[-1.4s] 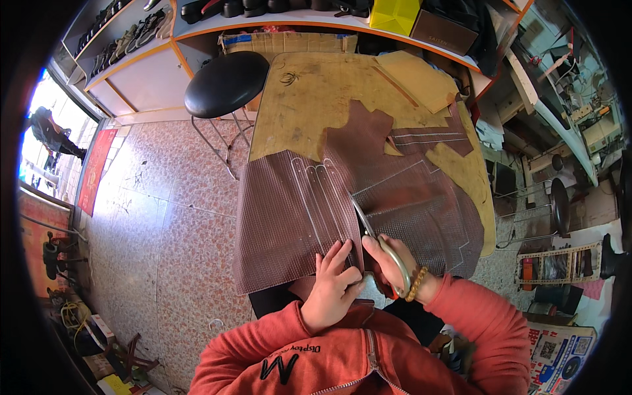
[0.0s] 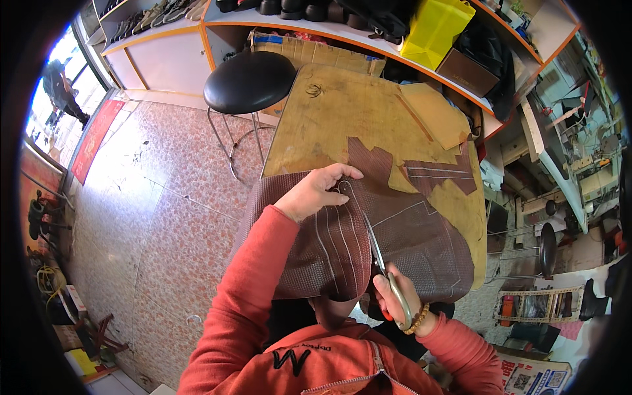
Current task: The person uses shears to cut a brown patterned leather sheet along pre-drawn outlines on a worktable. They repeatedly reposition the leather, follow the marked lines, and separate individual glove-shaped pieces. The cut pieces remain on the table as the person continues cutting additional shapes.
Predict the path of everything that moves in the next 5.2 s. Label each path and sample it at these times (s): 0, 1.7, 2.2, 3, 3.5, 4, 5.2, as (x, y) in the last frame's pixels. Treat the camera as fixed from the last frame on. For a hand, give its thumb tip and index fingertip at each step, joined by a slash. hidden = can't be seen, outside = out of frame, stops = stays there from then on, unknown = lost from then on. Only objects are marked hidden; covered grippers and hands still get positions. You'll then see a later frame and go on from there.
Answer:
large shears with orange handle: (382, 269) (384, 262) (383, 254) (382, 254) (388, 239) (440, 259) (472, 276)
brown leather piece with finger-shaped outlines: (311, 242) (313, 242) (313, 245) (313, 245) (315, 246) (366, 254) (348, 99)
left hand: (345, 204)/(360, 178) (349, 205)/(366, 177) (352, 210)/(369, 177) (354, 211)/(370, 174) (356, 214)/(370, 170) (329, 121)/(371, 47) (299, 161)/(288, 154)
right hand: (373, 277)/(383, 284) (371, 271)/(387, 273) (370, 262)/(385, 264) (370, 264)/(383, 267) (380, 245)/(379, 248) (451, 261)/(425, 259) (469, 279)/(463, 274)

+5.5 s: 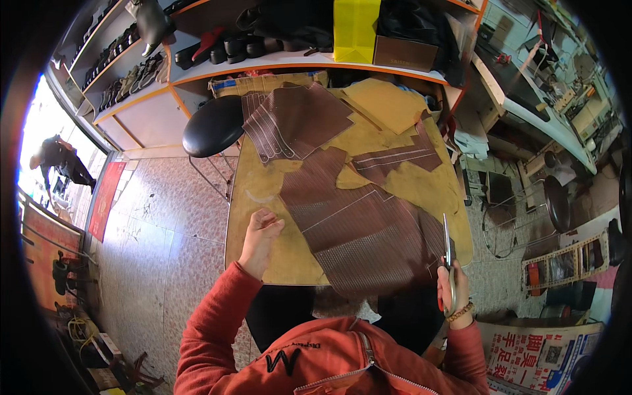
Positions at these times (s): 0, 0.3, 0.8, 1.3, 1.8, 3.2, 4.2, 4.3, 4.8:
large shears with orange handle: (448, 265) (448, 269) (453, 277) (451, 273) (437, 274) (438, 222) (436, 230) stops
brown leather sheet with rectangular outline: (360, 227) (365, 232) (351, 217) (327, 222) (325, 223) (274, 238) (327, 207) stops
yellow-brown worktable board: (351, 176) (351, 176) (351, 176) (351, 176) (351, 176) (351, 176) (351, 176) (351, 176) (347, 147)
left hand: (277, 220)/(270, 208) (295, 212)/(284, 203) (296, 169)/(283, 132) (258, 241)/(251, 225) (265, 262)/(261, 250) (228, 287)/(231, 281) (253, 211)/(255, 199) (253, 213)/(253, 200) (256, 227)/(248, 208)
right hand: (440, 266)/(441, 266) (440, 270)/(443, 263) (445, 279)/(447, 272) (439, 276)/(444, 270) (423, 278)/(432, 270) (396, 204)/(405, 189) (442, 192)/(456, 175) (452, 204)/(463, 190) (457, 234)/(467, 226)

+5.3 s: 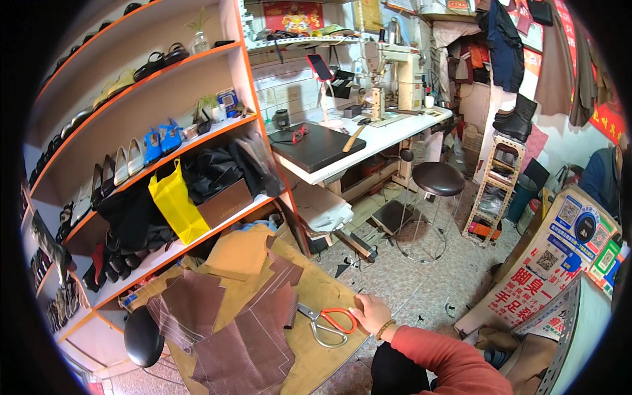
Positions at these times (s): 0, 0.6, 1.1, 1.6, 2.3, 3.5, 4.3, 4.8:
yellow-brown worktable board: (242, 301) (234, 316) (225, 317) (221, 315) (252, 300) (381, 350) stops
left hand: outside outside outside outside outside (329, 367)/(322, 345) (544, 393)/(547, 363) unknown
right hand: (351, 309)/(359, 297) (359, 313)/(365, 300) (365, 323)/(371, 310) (371, 321)/(375, 318) (358, 317)/(365, 314) (409, 391)/(416, 379) unknown

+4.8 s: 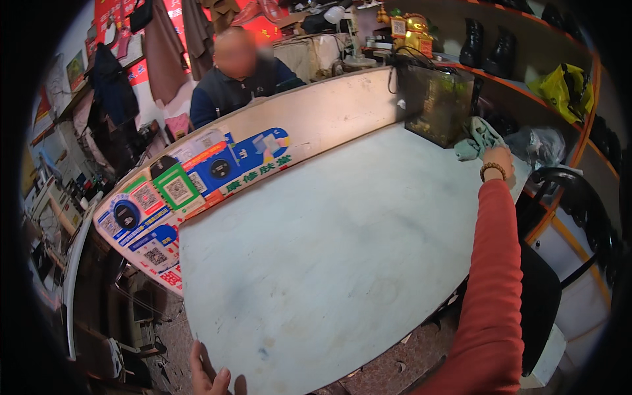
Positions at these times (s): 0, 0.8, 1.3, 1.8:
left hand: (226, 368)/(202, 339) (235, 386)/(211, 357) (254, 377)/(223, 347) (236, 369)/(223, 351)
right hand: (486, 149)/(495, 150) (490, 159)/(503, 148) (508, 136)/(511, 137) (298, 287)/(286, 260)

